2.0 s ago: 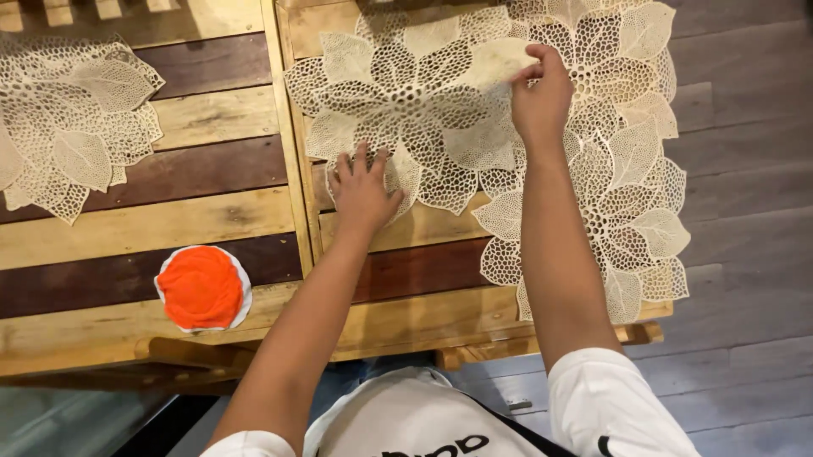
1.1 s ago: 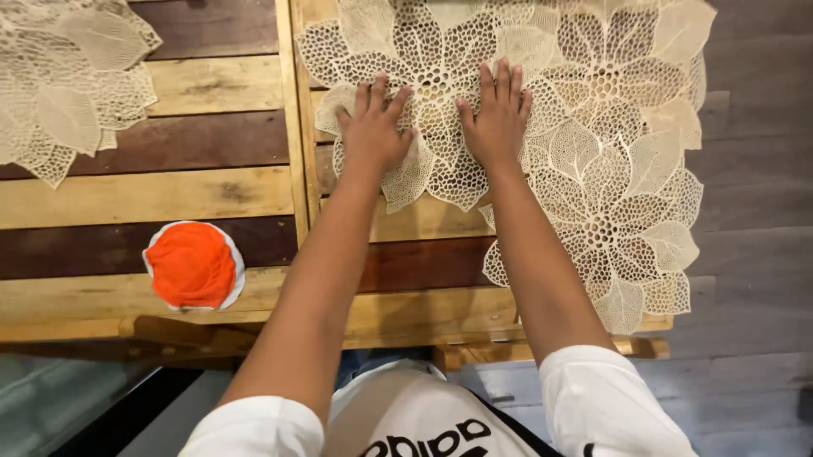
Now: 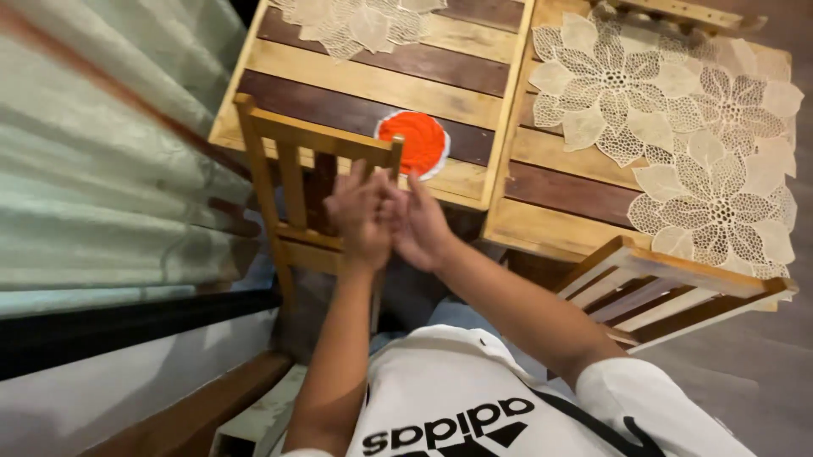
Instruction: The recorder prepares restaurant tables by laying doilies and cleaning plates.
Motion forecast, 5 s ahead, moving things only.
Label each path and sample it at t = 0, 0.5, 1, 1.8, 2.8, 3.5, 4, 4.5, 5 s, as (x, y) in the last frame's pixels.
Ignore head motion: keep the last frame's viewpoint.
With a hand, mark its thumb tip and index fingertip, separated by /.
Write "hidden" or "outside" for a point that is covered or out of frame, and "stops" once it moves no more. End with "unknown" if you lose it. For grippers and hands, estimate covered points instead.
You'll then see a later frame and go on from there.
cream floral lace doily: (356, 18) (356, 18) (356, 18) (367, 25) (572, 210) (638, 160) (591, 168) (598, 173) (572, 183)
left hand: (397, 201)/(390, 174) (335, 140)/(322, 125) (385, 53)/(370, 31) (391, 45)/(390, 47) (431, 166)/(451, 176) (559, 157)/(560, 176) (518, 188)/(508, 169) (539, 203)/(529, 173) (572, 200)/(551, 155)
right hand: (415, 172)/(371, 179) (451, 112)/(425, 107) (447, 56)/(436, 58) (438, 53)/(420, 61) (677, 174)/(658, 148) (783, 90)/(783, 81) (676, 158)/(719, 136) (682, 190)/(702, 172) (641, 232)/(665, 242)

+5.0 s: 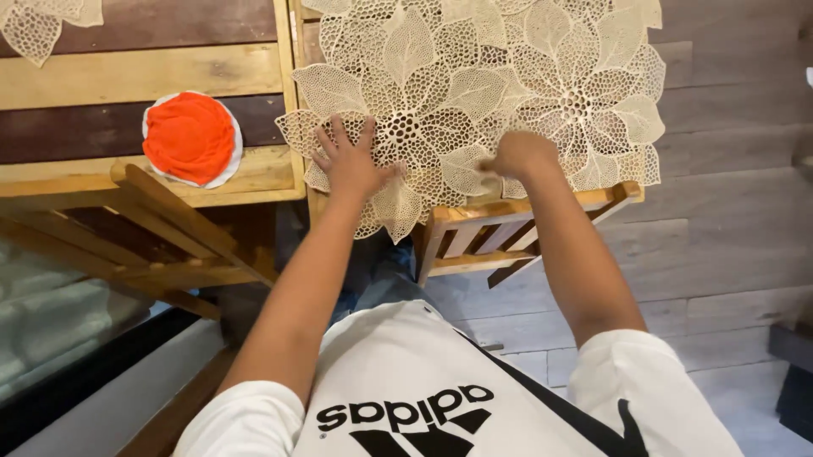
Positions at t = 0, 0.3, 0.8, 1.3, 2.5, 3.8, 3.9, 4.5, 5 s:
cream floral lace doily: (403, 128) (410, 134) (412, 128) (420, 131) stops
cream floral lace doily: (38, 18) (38, 18) (38, 18) (38, 18) outside outside outside outside outside
left hand: (396, 160)/(356, 111) (398, 184)/(386, 109) (400, 183)/(384, 106) (309, 177)/(289, 117) outside outside outside outside (138, 23)/outside
right hand: (479, 174)/(510, 175) (441, 148)/(455, 93) (426, 149)/(453, 95) (293, 82)/(293, 50) outside (246, 30)/(204, 44) (252, 47)/(190, 57) outside (302, 60)/(301, 52)

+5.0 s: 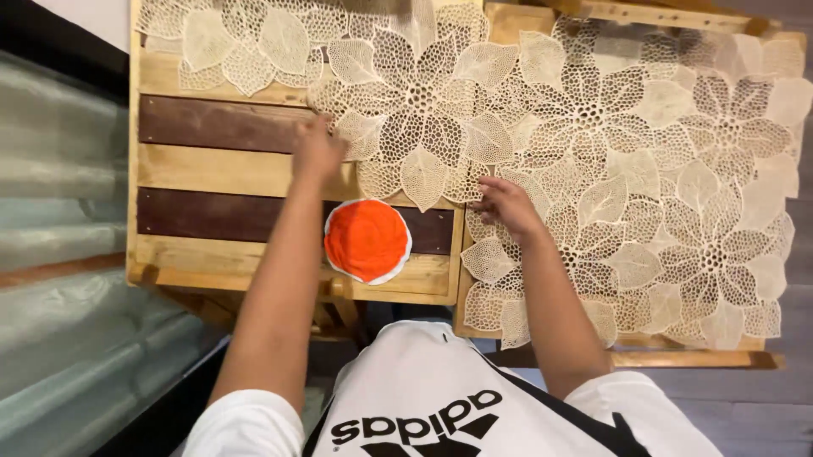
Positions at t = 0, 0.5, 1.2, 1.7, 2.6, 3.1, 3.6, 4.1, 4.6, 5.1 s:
cream floral lace doily: (418, 98) (407, 79) (399, 76) (392, 103) stops
cream floral lace doily: (241, 28) (241, 28) (241, 28) (224, 68) hidden hidden (525, 192) (438, 171) (429, 204) (406, 217)
round orange cloth with white trim: (367, 240) (367, 240) (367, 240) (367, 240) (383, 250) (479, 389) (505, 280) (574, 190) (509, 248) (510, 277)
left hand: (346, 138)/(326, 113) (364, 142)/(329, 103) (290, 93)/(250, 65) (287, 137)/(263, 118) unknown
right hand: (484, 189)/(479, 177) (460, 167)/(459, 158) (345, 130)/(351, 90) (343, 121)/(350, 81) (388, 250)/(387, 226) (501, 353)/(472, 354) (520, 250)/(503, 244) (559, 179)/(577, 153) (503, 241)/(512, 212) (498, 275)/(526, 248)

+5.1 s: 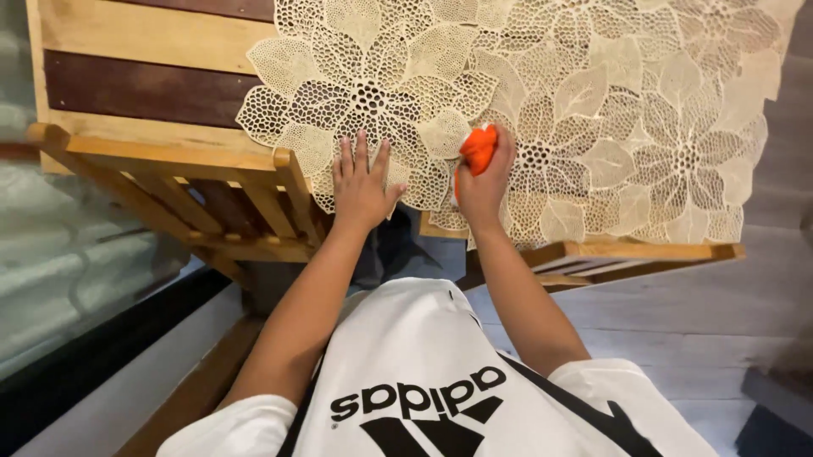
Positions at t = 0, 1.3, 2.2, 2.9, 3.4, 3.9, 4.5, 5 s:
cream floral lace doily: (366, 98) (378, 108) (378, 108) (378, 108) (378, 108) (378, 108) (378, 108) hidden
round orange cloth with white trim: (475, 159) (460, 447) outside (712, 434) outside outside outside outside
left hand: (403, 185)/(385, 139) (426, 414)/(435, 396) (597, 446)/(601, 420) (683, 416)/(675, 402) outside outside (801, 197)/(795, 176) outside
right hand: (463, 161)/(494, 126) (493, 399)/(491, 392) (649, 433)/(638, 414) (704, 401)/(690, 377) outside outside outside outside

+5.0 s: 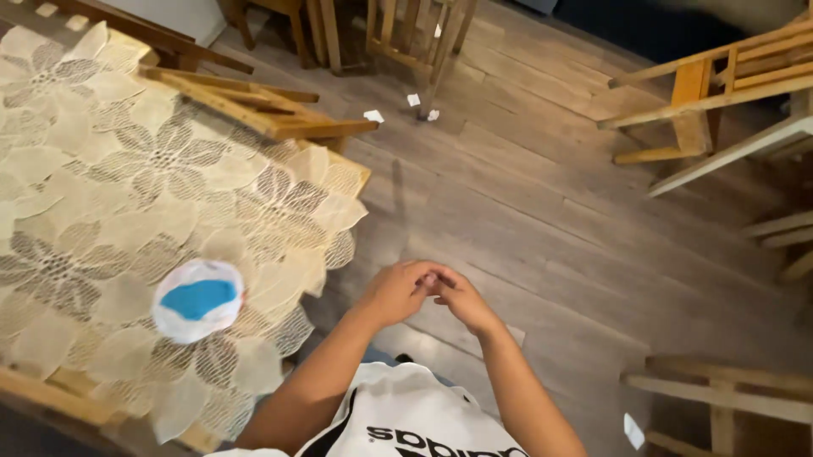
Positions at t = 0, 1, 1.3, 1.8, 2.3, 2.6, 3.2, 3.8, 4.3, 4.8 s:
left hand: (430, 284)/(439, 269) (538, 66)/(523, 78) (557, 10)/(554, 10) outside outside outside outside outside outside outside
right hand: (430, 286)/(421, 274) (534, 94)/(527, 95) (566, 45)/(560, 44) outside outside outside outside outside outside outside

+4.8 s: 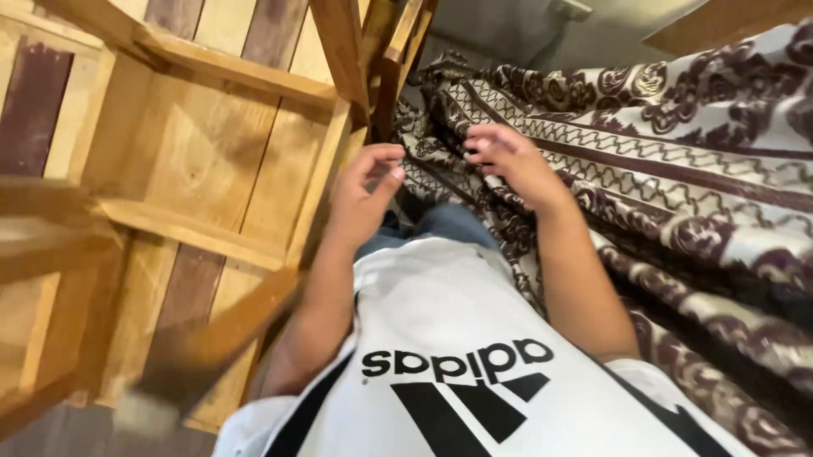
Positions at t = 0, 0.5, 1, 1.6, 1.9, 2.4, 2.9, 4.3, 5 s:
wooden slat-back chair: (401, 57) (401, 57) (416, 74) (407, 49) (405, 45) (413, 42) (414, 68) (425, 56) (411, 41)
left hand: (401, 174)/(400, 157) (431, 55)/(424, 36) (402, 27)/(391, 37) (398, 33)/(389, 42) (399, 31)/(389, 38) (399, 31)/(388, 40) (388, 56)/(390, 65) (452, 35)/(460, 59) (435, 16)/(450, 52)
right hand: (480, 147)/(468, 137) outside outside outside outside outside outside outside outside

